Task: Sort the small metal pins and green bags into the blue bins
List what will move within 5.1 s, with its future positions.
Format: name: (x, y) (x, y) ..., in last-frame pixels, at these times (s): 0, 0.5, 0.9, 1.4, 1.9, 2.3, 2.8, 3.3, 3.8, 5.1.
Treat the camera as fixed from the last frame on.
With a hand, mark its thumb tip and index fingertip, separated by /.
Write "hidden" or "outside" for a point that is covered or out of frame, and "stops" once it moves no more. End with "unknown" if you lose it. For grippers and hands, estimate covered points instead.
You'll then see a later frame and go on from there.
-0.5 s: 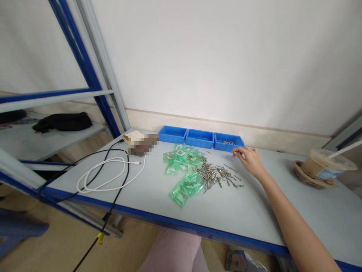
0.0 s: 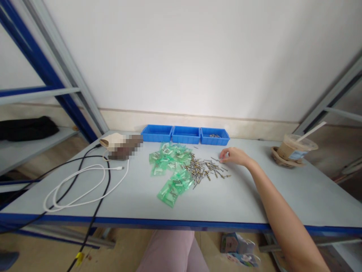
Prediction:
small metal pin: (220, 159) (219, 154) (204, 156) stops
right hand: (221, 162)/(221, 160) (219, 154)/(218, 155) (204, 155)/(205, 157) (204, 155)/(202, 156) stops

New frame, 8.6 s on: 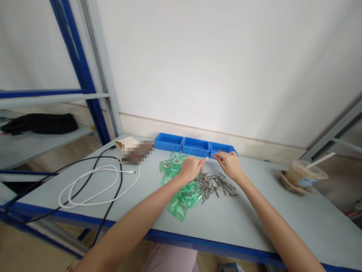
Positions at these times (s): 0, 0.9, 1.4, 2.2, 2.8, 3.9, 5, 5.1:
small metal pin: hidden (215, 172) (210, 166) (211, 163) (209, 166) (209, 167) stops
left hand: (207, 159)/(201, 172) (207, 165)/(201, 170) (210, 167)/(206, 169) (210, 165)/(207, 168) (210, 167)/(208, 168) (208, 166)/(205, 169) (211, 171)/(205, 171) (211, 170)/(207, 170)
right hand: (215, 157)/(213, 157) (216, 173)/(217, 174) (211, 166)/(210, 167) (212, 166)/(210, 165) (212, 166)/(210, 167) (211, 170)/(209, 169) stops

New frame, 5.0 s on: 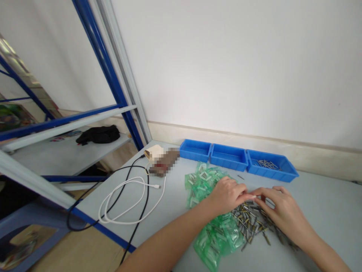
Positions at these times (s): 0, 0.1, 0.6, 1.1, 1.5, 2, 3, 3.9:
small metal pin: (254, 196) (253, 195) (251, 193) (251, 193) (250, 190) (258, 168) hidden hidden
left hand: (255, 199)/(244, 195) (254, 198)/(246, 194) (252, 195)/(245, 192) (250, 194)/(245, 193) (251, 191)/(246, 192) (246, 183)/(239, 193) (245, 188)/(241, 187) (251, 194)/(247, 193)
right hand: (253, 197)/(249, 196) (254, 197)/(249, 194) (255, 196)/(249, 192) (256, 195)/(249, 192) (256, 193)/(248, 190) (259, 172)/(259, 173) (251, 186)/(250, 187) (254, 192)/(252, 191)

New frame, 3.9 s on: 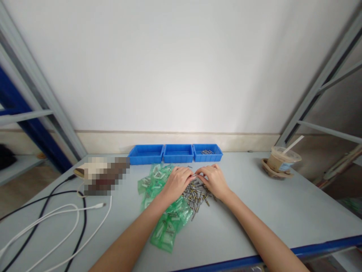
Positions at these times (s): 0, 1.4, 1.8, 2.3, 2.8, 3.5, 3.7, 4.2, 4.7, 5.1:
small metal pin: (195, 175) (196, 175) (196, 175) (195, 173) (196, 175) (203, 152) (205, 152) hidden hidden hidden
left hand: (195, 177)/(193, 178) (195, 176)/(193, 178) (196, 177)/(194, 180) (195, 176)/(193, 178) (195, 176)/(194, 176) (184, 164)/(186, 173) (183, 164)/(184, 174) (189, 171)/(190, 179) (192, 180)/(192, 178) (194, 178)/(191, 179)
right hand: (197, 175)/(196, 175) (198, 177)/(196, 177) (198, 177)/(195, 177) (199, 175)/(196, 176) (199, 175)/(198, 175) (205, 153)/(205, 154) (207, 150)/(208, 146) (197, 181)/(197, 182) (197, 175)/(197, 177) (196, 175)/(195, 177)

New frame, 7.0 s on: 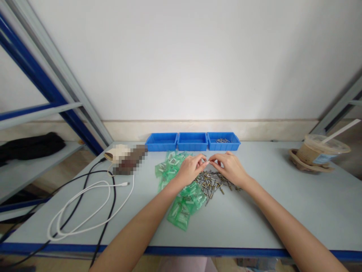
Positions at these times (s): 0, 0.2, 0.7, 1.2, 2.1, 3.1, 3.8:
small metal pin: (209, 161) (207, 161) (208, 161) (208, 161) (219, 141) hidden hidden
left hand: (208, 163)/(207, 164) (207, 162)/(205, 168) (207, 162)/(204, 170) (207, 162)/(205, 168) (199, 154)/(197, 167) (206, 165)/(205, 165) (206, 162)/(206, 161)
right hand: (210, 163)/(209, 163) (210, 165)/(208, 162) (209, 164)/(208, 162) (209, 164)/(208, 163) (222, 141)/(221, 138) (207, 160)/(206, 162) (208, 163)/(205, 163)

